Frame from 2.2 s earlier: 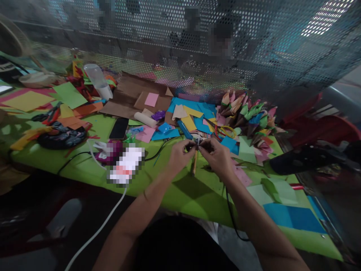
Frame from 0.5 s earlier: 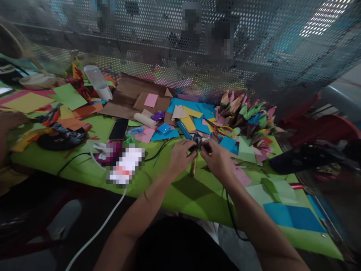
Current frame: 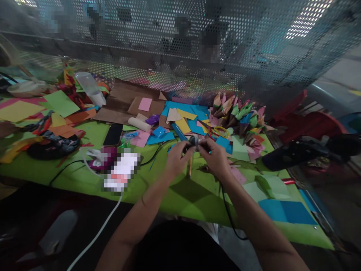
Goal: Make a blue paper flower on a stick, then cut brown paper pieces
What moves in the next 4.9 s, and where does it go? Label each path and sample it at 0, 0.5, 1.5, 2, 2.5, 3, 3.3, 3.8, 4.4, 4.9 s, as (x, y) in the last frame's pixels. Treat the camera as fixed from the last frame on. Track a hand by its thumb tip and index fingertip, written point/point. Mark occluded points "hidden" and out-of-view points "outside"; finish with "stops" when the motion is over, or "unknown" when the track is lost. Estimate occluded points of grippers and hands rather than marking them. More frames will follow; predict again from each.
small dark plastic packet: (193, 142) (193, 144) (194, 143) (194, 145) (195, 149) (194, 149) (194, 150) (194, 150) (192, 151) (192, 153)
left hand: (192, 148)/(192, 150) (191, 149)/(192, 153) (194, 150)/(194, 155) (199, 153)/(196, 138) (198, 155)/(197, 147) (196, 153)/(195, 148) (196, 154)/(196, 150) (196, 153)/(195, 149) (196, 153)/(195, 151) (193, 152)/(193, 149)
right hand: (200, 147)/(198, 148) (196, 150)/(194, 151) (202, 146)/(201, 149) (201, 148)/(203, 151) (202, 152)/(203, 155) (200, 151)/(197, 147) (199, 151)/(195, 147) (199, 151)/(198, 152) (199, 151)/(195, 150) (199, 150)/(197, 147)

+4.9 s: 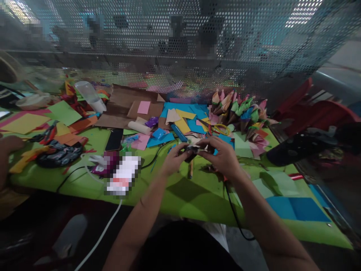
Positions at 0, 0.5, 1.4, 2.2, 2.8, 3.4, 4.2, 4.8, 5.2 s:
small dark plastic packet: (191, 153) (189, 157) (188, 152) (187, 149) (185, 149) (176, 146) (164, 144) (171, 145) (171, 145)
short thin dark stick: hidden hidden hidden hidden hidden (195, 149) (200, 144) (202, 143) (204, 138)
left hand: (192, 152)/(192, 148) (189, 153)/(191, 150) (194, 152)/(191, 151) (192, 150)/(190, 149) (192, 151)/(189, 150) (180, 147)/(178, 146) (169, 140)/(168, 138) (176, 143)/(176, 141) (176, 143)/(177, 142)
right hand: (197, 150)/(195, 147) (196, 153)/(192, 152) (198, 149)/(197, 148) (198, 149)/(196, 149) (196, 151)/(193, 152) (196, 151)/(197, 149) (199, 144)/(201, 147) (200, 144)/(203, 145) (205, 140)/(205, 142)

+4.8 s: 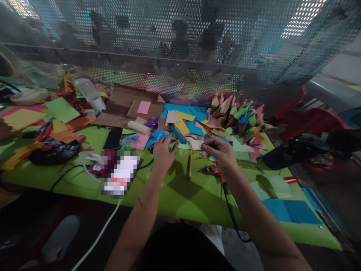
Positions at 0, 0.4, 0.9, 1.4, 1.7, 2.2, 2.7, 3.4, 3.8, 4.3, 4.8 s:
small dark plastic packet: (171, 145) (172, 145) (172, 145) (172, 145) (162, 142) (154, 147) stops
blue paper flower with brown base: (171, 156) (171, 156) (171, 156) (171, 156) (171, 156) (173, 153) (174, 145) (175, 141) stops
short thin dark stick: (202, 145) (205, 140) (206, 139) (203, 142) (206, 144) (208, 139) (206, 143) (206, 136) (212, 137) (207, 140) (213, 137)
left hand: (176, 144)/(176, 142) (176, 144)/(177, 143) (175, 144)/(177, 143) (175, 144)/(177, 143) (167, 140)/(167, 142) (178, 157)/(170, 154) (179, 150)/(174, 145) (184, 146)/(176, 143) (184, 146)/(178, 143) stops
right hand: (200, 146)/(203, 147) (205, 141)/(205, 144) (207, 141)/(207, 140) (203, 145)/(203, 139) (206, 144)/(209, 144) (207, 142)/(209, 142) (207, 143)/(208, 142) (209, 139)/(206, 139) (215, 135)/(211, 146) (206, 144)/(212, 139) (217, 136)/(213, 142)

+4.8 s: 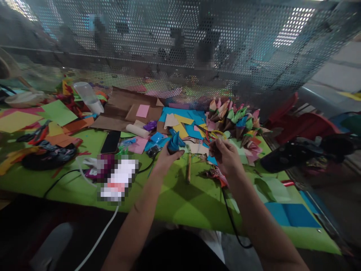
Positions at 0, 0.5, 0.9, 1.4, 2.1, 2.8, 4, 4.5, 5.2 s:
blue paper flower with brown base: (175, 144) (187, 154) (181, 149) (184, 150) (186, 149) (186, 149) (190, 152) (191, 152) (195, 153)
short thin dark stick: (213, 141) (199, 148) (205, 145) (206, 145) (205, 144) (205, 142) (206, 141) (208, 140) (207, 143)
left hand: (185, 151)/(179, 145) (198, 166)/(197, 152) (193, 158)/(188, 146) (195, 159)/(190, 146) (195, 158)/(191, 145) (196, 158)/(190, 146) (196, 159)/(193, 148) (197, 158)/(195, 149) (199, 157)/(201, 148)
right hand: (216, 140)/(212, 146) (202, 148)/(201, 145) (206, 144)/(205, 148) (207, 145)/(210, 148) (204, 148)/(208, 145) (205, 147)/(209, 142) (207, 146)/(212, 144) (213, 142)/(211, 141) (208, 143)/(206, 141)

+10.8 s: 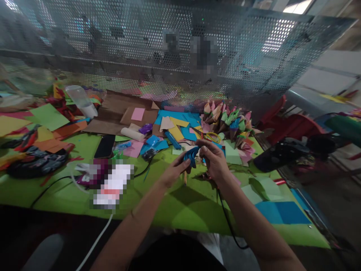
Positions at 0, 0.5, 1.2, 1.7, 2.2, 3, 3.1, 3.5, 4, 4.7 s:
blue paper flower with brown base: (190, 157) (190, 157) (177, 149) (172, 160) (169, 163) (182, 164) (182, 164) (182, 162) (183, 163) hidden
short thin dark stick: (199, 146) (199, 146) (204, 139) (203, 137) (203, 137) (192, 151) (192, 151) (192, 151) (191, 150) (200, 141)
left hand: (191, 160)/(193, 153) (185, 154)/(194, 157) (180, 158)/(179, 147) (175, 167)/(172, 156) (172, 168)/(169, 159) (178, 173)/(177, 165) stops
right hand: (200, 147)/(197, 143) (199, 147)/(199, 144) (207, 143)/(205, 144) (209, 140)/(207, 143) (207, 141)/(205, 143) (193, 153)/(192, 151) (193, 153)/(192, 151) (192, 153)/(190, 151) (193, 153)/(190, 150) (202, 146)/(201, 147)

